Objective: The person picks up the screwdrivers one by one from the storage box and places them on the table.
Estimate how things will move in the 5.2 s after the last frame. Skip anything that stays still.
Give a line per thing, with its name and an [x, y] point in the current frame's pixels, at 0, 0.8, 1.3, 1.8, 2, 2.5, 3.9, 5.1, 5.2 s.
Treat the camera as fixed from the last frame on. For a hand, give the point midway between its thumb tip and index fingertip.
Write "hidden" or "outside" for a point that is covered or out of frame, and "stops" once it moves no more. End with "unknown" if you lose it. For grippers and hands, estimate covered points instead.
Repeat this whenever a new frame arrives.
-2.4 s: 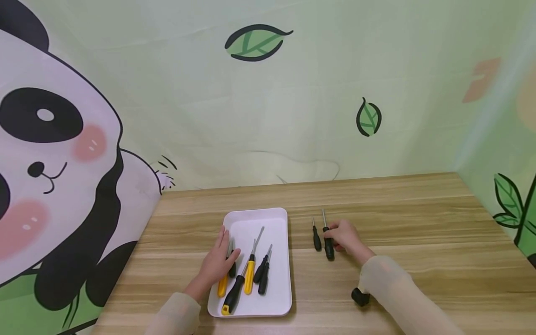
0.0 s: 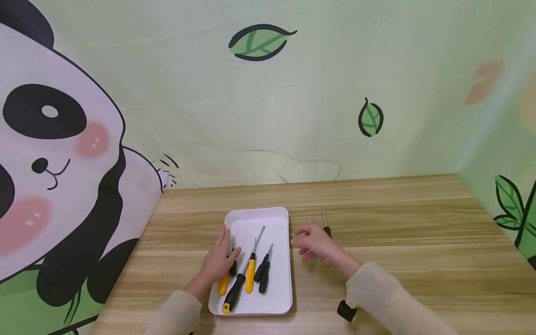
right hand: [289, 232] [273, 244] [267, 249] [259, 254] [259, 256] [259, 261] [262, 254] stops

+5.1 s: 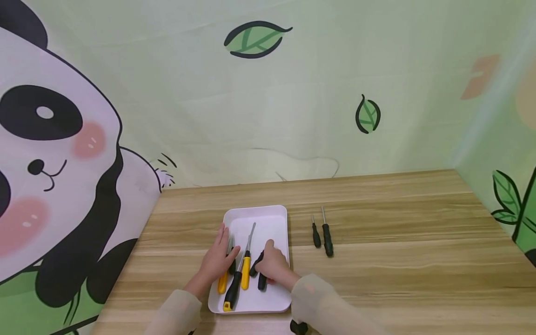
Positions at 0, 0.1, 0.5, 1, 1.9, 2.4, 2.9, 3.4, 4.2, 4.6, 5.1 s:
small black screwdriver: [264, 274] [263, 273] [260, 270] [259, 265] [257, 259] [261, 257] [268, 255] [275, 252] [289, 246] [297, 242] [304, 241]
right hand: [260, 252] [259, 251] [258, 249] [258, 246] [255, 243] [259, 240] [263, 237] [267, 233] [282, 229] [289, 227] [297, 225]

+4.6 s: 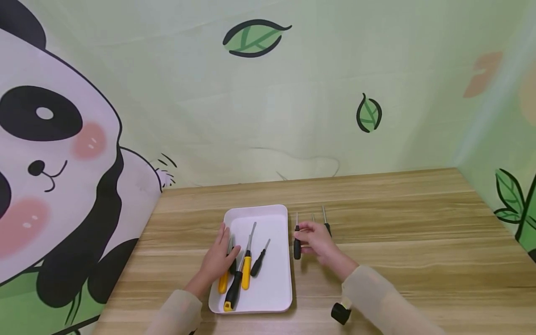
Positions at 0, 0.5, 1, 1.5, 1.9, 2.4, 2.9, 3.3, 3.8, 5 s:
small black screwdriver: [297, 242] [305, 240] [314, 236] [322, 233] [327, 232] [334, 235] [337, 235] stops
right hand: [290, 226] [298, 225] [307, 222] [313, 219] [318, 218] [324, 219] [325, 221] stops

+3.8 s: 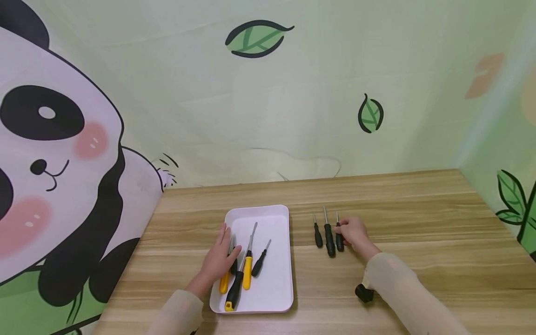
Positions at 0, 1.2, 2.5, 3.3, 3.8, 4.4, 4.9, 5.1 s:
right hand: [327, 223] [329, 223] [327, 216] [308, 219] [295, 227] [282, 233] [273, 237] [271, 238]

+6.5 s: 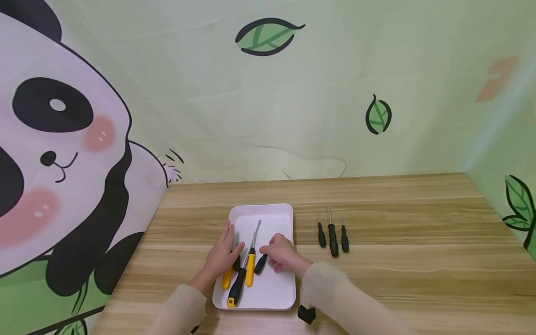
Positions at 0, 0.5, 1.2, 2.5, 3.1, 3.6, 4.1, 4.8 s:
small black screwdriver: [263, 260] [263, 261] [263, 263] [266, 260] [263, 258] [265, 253] [270, 249] [274, 246]
right hand: [262, 242] [261, 245] [261, 245] [262, 246] [259, 245] [261, 240] [265, 236] [270, 233]

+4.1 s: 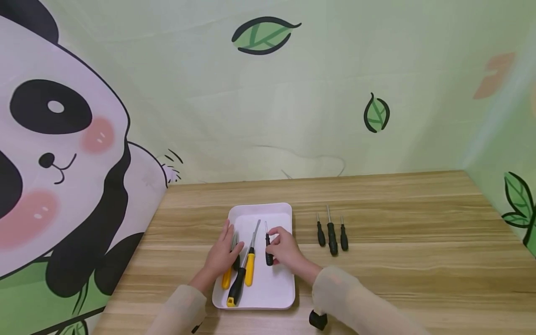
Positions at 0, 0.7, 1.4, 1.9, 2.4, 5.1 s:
small black screwdriver: [269, 248] [273, 245] [282, 241] [290, 242] [296, 242] hidden
right hand: [264, 236] [269, 232] [277, 229] [283, 229] [290, 230] unknown

